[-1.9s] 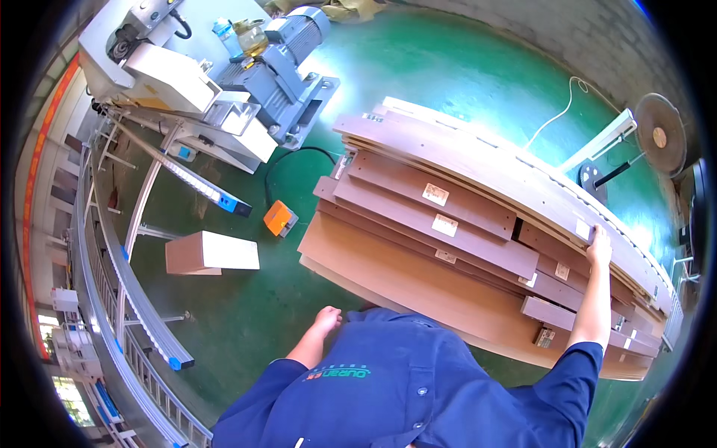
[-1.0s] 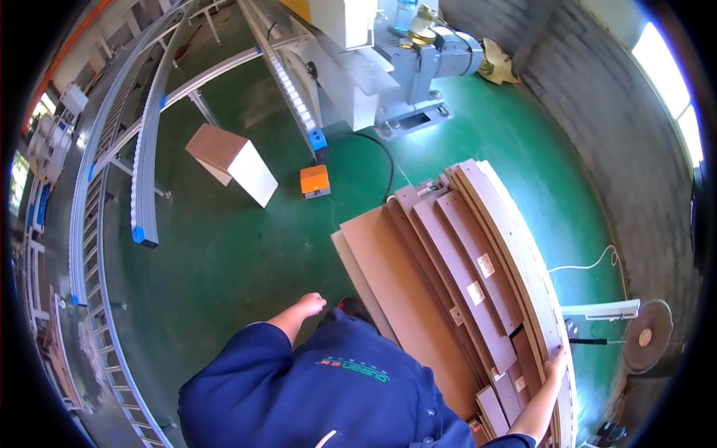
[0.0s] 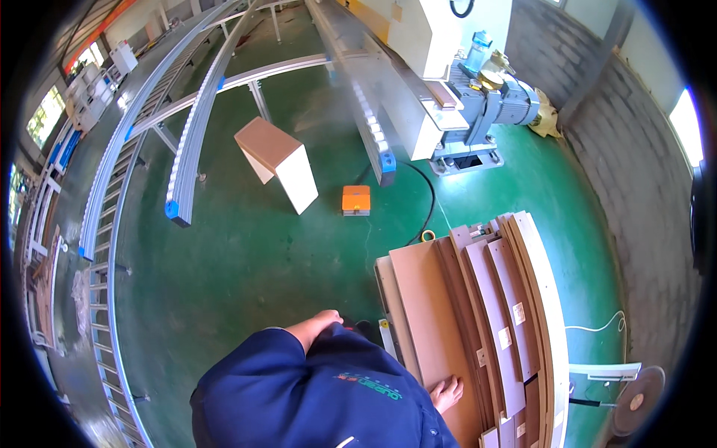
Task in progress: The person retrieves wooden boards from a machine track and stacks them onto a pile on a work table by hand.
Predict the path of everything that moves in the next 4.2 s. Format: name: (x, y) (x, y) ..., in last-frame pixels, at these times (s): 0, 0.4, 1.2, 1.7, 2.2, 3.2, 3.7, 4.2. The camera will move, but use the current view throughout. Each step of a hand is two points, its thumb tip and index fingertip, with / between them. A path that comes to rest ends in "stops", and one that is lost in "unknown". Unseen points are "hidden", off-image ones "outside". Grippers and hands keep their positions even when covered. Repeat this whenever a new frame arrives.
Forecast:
long narrow mauve board with green end sticker: (441, 94) (441, 94) (441, 94) (494, 175) (498, 183) (504, 195) (523, 233) (539, 278)
right hand: (443, 384)/(456, 377) (444, 381)/(455, 375) (479, 356)/(483, 353) (524, 294)/(543, 285) (539, 316)/(555, 300) (542, 332)/(557, 317) (542, 366)/(564, 352) (545, 404)/(565, 389)

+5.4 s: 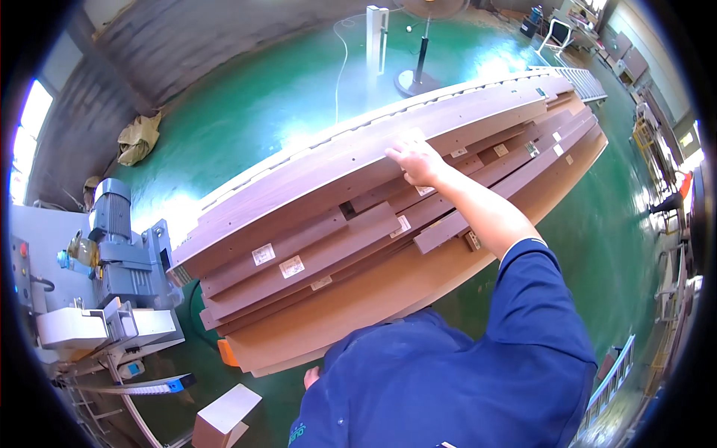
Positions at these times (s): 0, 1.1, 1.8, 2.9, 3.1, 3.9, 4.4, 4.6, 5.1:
long narrow mauve board with green end sticker: (387, 148) (472, 220) (496, 196) (512, 176) stops
long narrow mauve board with white label: hidden hidden hidden hidden hidden (131, 316) (136, 306) (142, 295) (157, 285)
left hand: (321, 371)/(317, 366) (260, 340)/(263, 337) (322, 289)/(327, 293) (404, 257)/(400, 272) (358, 296)/(362, 306) (330, 378)/(338, 381) (321, 389)/(327, 388) (328, 391)/(334, 391) (308, 377)/(313, 376)
right hand: (412, 167)/(393, 151) (486, 213)/(470, 198) (498, 204)/(506, 191) (487, 198)/(494, 200) (499, 215)/(492, 216) (264, 261)/(259, 254) (210, 260)/(190, 238) (232, 236)/(212, 221) (294, 203)/(271, 188)

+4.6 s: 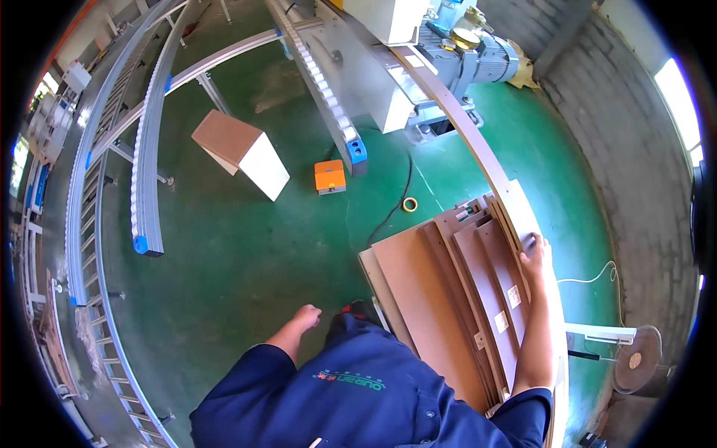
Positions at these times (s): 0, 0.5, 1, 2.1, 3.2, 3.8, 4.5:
long narrow mauve board with white label: (473, 134) (493, 169) (497, 180) (530, 310) (513, 422) (509, 423) (510, 428)
left hand: (320, 310)/(318, 314) (343, 295)/(342, 299) (331, 304)/(328, 309) (489, 218)/(490, 226) (477, 353)/(477, 358) (465, 331)/(464, 337) (454, 251)/(448, 241)
right hand: (521, 253)/(534, 234) (538, 310)/(552, 291) (532, 310)/(548, 294) (523, 423)/(534, 410) (488, 414)/(507, 403) (496, 419)/(507, 411) (505, 433)/(499, 447)

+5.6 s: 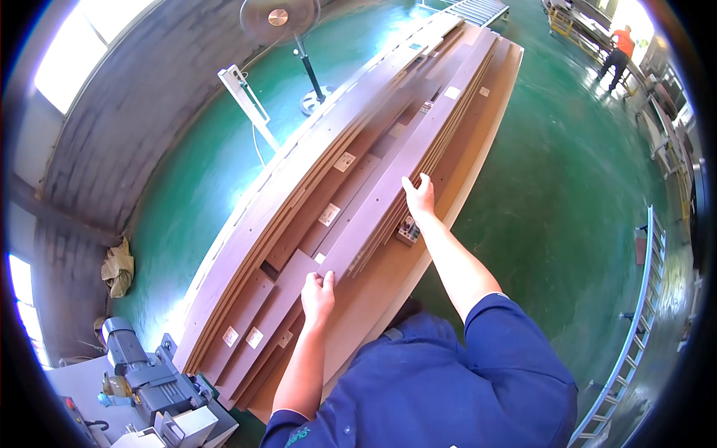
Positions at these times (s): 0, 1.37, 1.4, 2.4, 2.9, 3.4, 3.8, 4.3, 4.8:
long narrow mauve board with white label: (410, 159) (388, 184) stops
long narrow mauve board with white label and green sticker: hidden (162, 429) (162, 429) (170, 402) (172, 400) (176, 388) (187, 372) (205, 341) (270, 296)
left hand: (329, 274)/(318, 276) (308, 389)/(311, 386) (306, 396)/(310, 393) (368, 417)/(371, 414) (285, 431)/(288, 427) (196, 401)/(202, 394) (184, 399)/(190, 390) (189, 383)/(194, 375) (216, 376)/(223, 366)
right hand: (404, 179)/(423, 173) (392, 245)/(391, 240) (384, 262)/(382, 256) (198, 345)/(178, 335) (217, 309)/(197, 305) (250, 263)/(224, 260) (294, 204)/(275, 210) (334, 161)/(315, 156) (358, 230)/(361, 222)

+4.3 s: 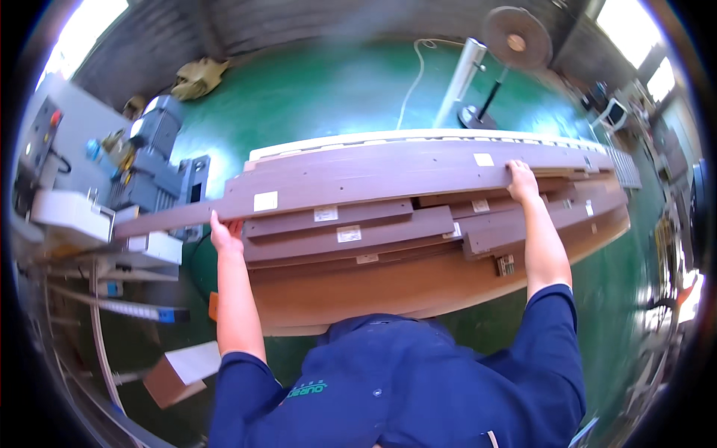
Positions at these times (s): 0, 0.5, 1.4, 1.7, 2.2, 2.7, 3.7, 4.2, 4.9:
long narrow mauve board with white label and green sticker: (303, 196) (366, 216) (476, 254) (486, 252) (519, 242) (524, 238) (548, 233) (588, 235) (493, 274)
left hand: (213, 212)/(226, 210) (268, 233)/(281, 230) (387, 268)/(402, 266) (398, 268)/(410, 267) (375, 286)/(385, 288) (273, 286)/(283, 286) (333, 263)/(328, 270) (446, 254)/(429, 258) (420, 278)/(417, 282)
right hand: (516, 182)/(508, 167) (498, 236)/(502, 234) (488, 245)/(487, 242) (489, 244)/(490, 254) (515, 232)/(514, 243) (544, 231)/(544, 242) (539, 235)/(543, 242) (537, 232)/(548, 239) (542, 242)/(545, 242)

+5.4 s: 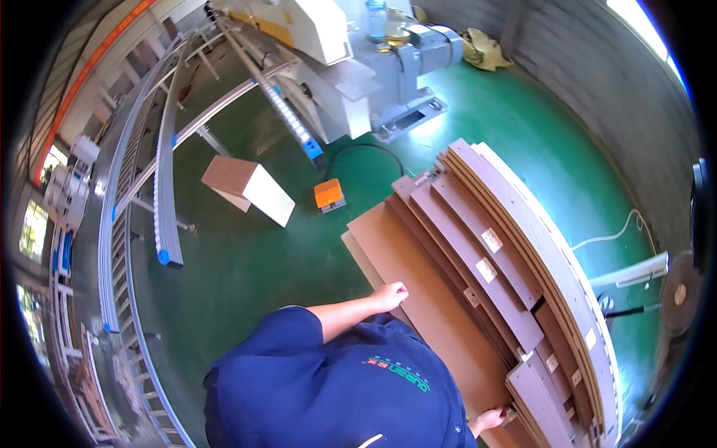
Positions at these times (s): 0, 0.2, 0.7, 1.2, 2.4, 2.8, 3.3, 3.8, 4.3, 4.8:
long narrow mauve board with white label: hidden hidden (365, 80) (393, 91) (452, 146) (471, 164) (458, 155) (485, 182) (508, 215) (532, 246)
left hand: (407, 293)/(406, 295) (408, 285)/(405, 283) (383, 182)/(386, 186) (402, 118)/(404, 127) (455, 154)/(454, 158) (440, 142)/(438, 147) (431, 134)/(432, 141) (422, 124)/(421, 134) (421, 124)/(419, 128) (426, 127)/(427, 134)
right hand: (505, 406)/(506, 405) (489, 394)/(487, 395) (477, 382)/(480, 380) (461, 398)/(464, 396) (466, 344)/(469, 341) (461, 351)/(462, 348) (460, 349)/(463, 346) (462, 352)/(464, 348) (456, 345)/(459, 343) (455, 346)/(456, 344)

